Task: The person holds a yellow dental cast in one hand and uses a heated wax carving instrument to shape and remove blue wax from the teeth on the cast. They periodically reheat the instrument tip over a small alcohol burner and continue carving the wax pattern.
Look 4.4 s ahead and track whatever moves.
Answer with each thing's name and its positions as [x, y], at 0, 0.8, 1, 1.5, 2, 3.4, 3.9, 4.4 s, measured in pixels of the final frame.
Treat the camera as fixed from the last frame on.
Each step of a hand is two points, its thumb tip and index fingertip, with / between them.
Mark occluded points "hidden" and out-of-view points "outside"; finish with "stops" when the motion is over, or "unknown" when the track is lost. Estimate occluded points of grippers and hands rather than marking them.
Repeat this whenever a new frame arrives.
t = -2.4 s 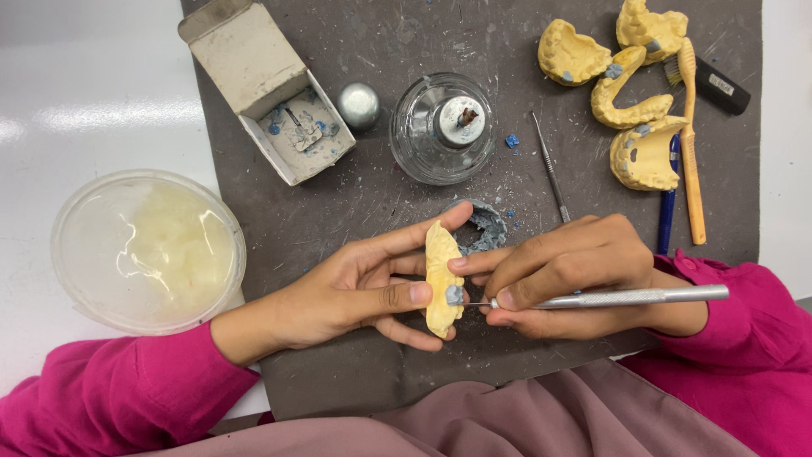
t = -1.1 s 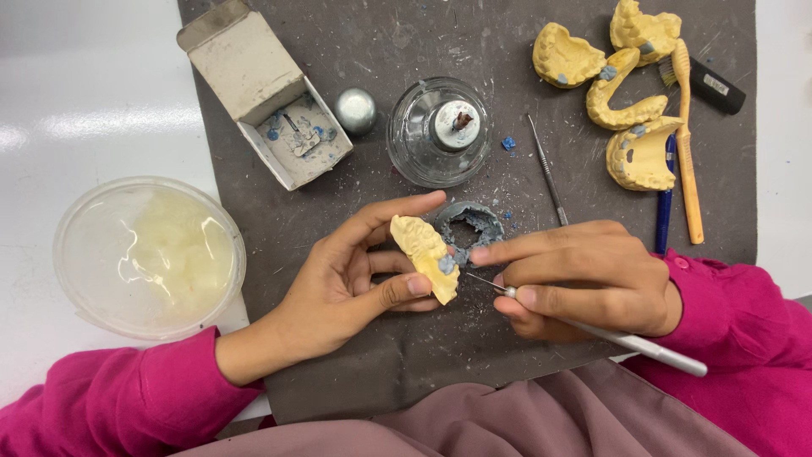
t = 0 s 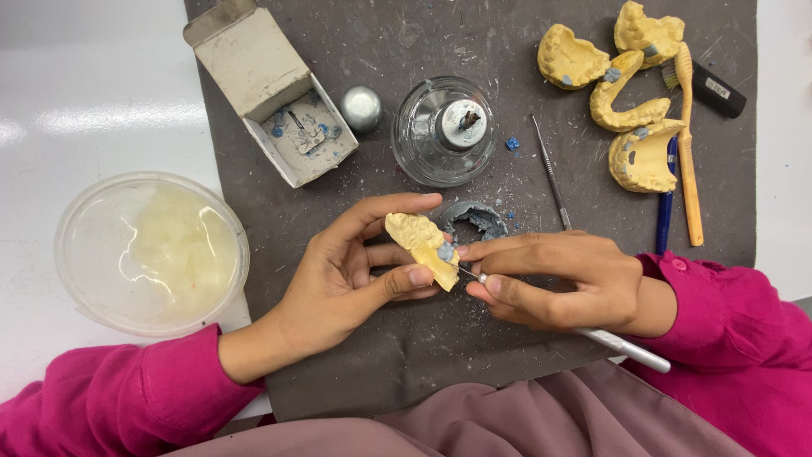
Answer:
yellow partial dental cast with blue wax: [424, 249] [421, 247] [421, 246] [422, 247] [421, 245] [405, 234] stops
silver-handled craft knife: [566, 321] [562, 318] [559, 315] [560, 314] [554, 314] [512, 270] stops
thin metal wax carver: [553, 184] [553, 184] [553, 184] [553, 184] [553, 184] [553, 184] [547, 210] [620, 116]
left hand: [421, 275]/[430, 201] [419, 273]/[425, 204] [419, 274]/[424, 205] [420, 276]/[423, 207] [420, 275]/[424, 209] [417, 259]/[409, 157] [412, 256]/[411, 165] [409, 254]/[406, 160]
right hand: [478, 292]/[491, 282] [476, 293]/[487, 282] [477, 288]/[485, 275] [472, 291]/[484, 275] [468, 281]/[482, 272] [536, 237]/[518, 214] [547, 226]/[566, 213] [596, 137]/[604, 116]

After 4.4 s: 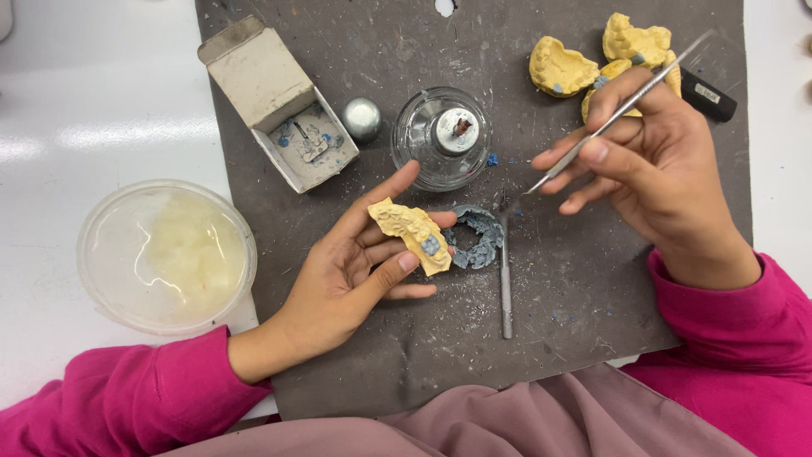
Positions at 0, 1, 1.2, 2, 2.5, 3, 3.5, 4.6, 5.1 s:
yellow partial dental cast with blue wax: [411, 234] [404, 237] [403, 236] [419, 235] [428, 232] [432, 250] [442, 269] stops
thin metal wax carver: [609, 122] [592, 123] [593, 125] [595, 127] [591, 129] [603, 171] [586, 281] [584, 287] [589, 289]
left hand: [410, 258]/[407, 167] [408, 254]/[396, 215] [409, 252]/[393, 212] [411, 278]/[397, 231] [420, 286]/[407, 229] [432, 308]/[439, 197] [433, 329]/[463, 222] [434, 330]/[462, 227] [425, 322]/[460, 231]
right hand: [591, 143]/[599, 122] [597, 119]/[607, 116] [593, 120]/[610, 111] [599, 122]/[611, 108] [594, 124]/[605, 112] [571, 167]/[581, 144] [539, 267]/[570, 252] [532, 269]/[565, 262] [534, 269]/[563, 269]

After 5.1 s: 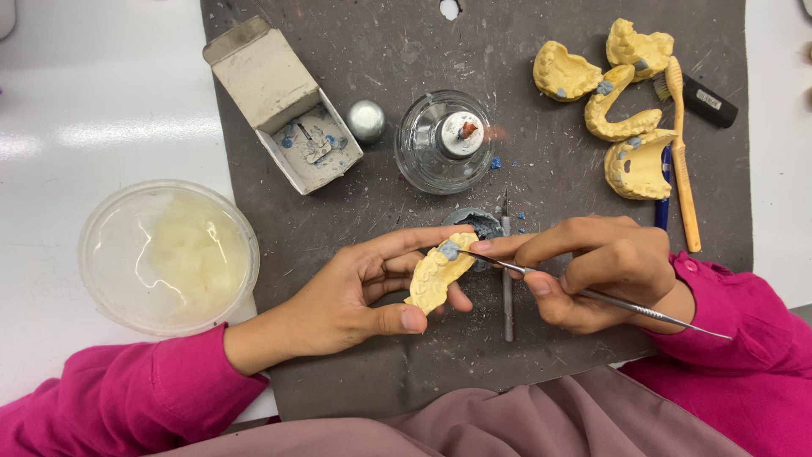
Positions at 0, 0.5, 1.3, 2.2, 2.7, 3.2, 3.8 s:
thin metal wax carver: [591, 293] [592, 296] [596, 300] [589, 320] [520, 310] [507, 310] [509, 306]
left hand: [426, 325]/[461, 233] [421, 320]/[462, 235] [425, 329]/[465, 236] [434, 356]/[466, 234] [438, 342]/[444, 228] [437, 337]/[434, 228] [437, 337]/[436, 226]
right hand: [535, 272]/[564, 272] [529, 274]/[571, 276] [538, 277]/[568, 278] [531, 294]/[569, 299] [501, 298]/[558, 316] [489, 295]/[541, 315] [491, 297]/[544, 312]

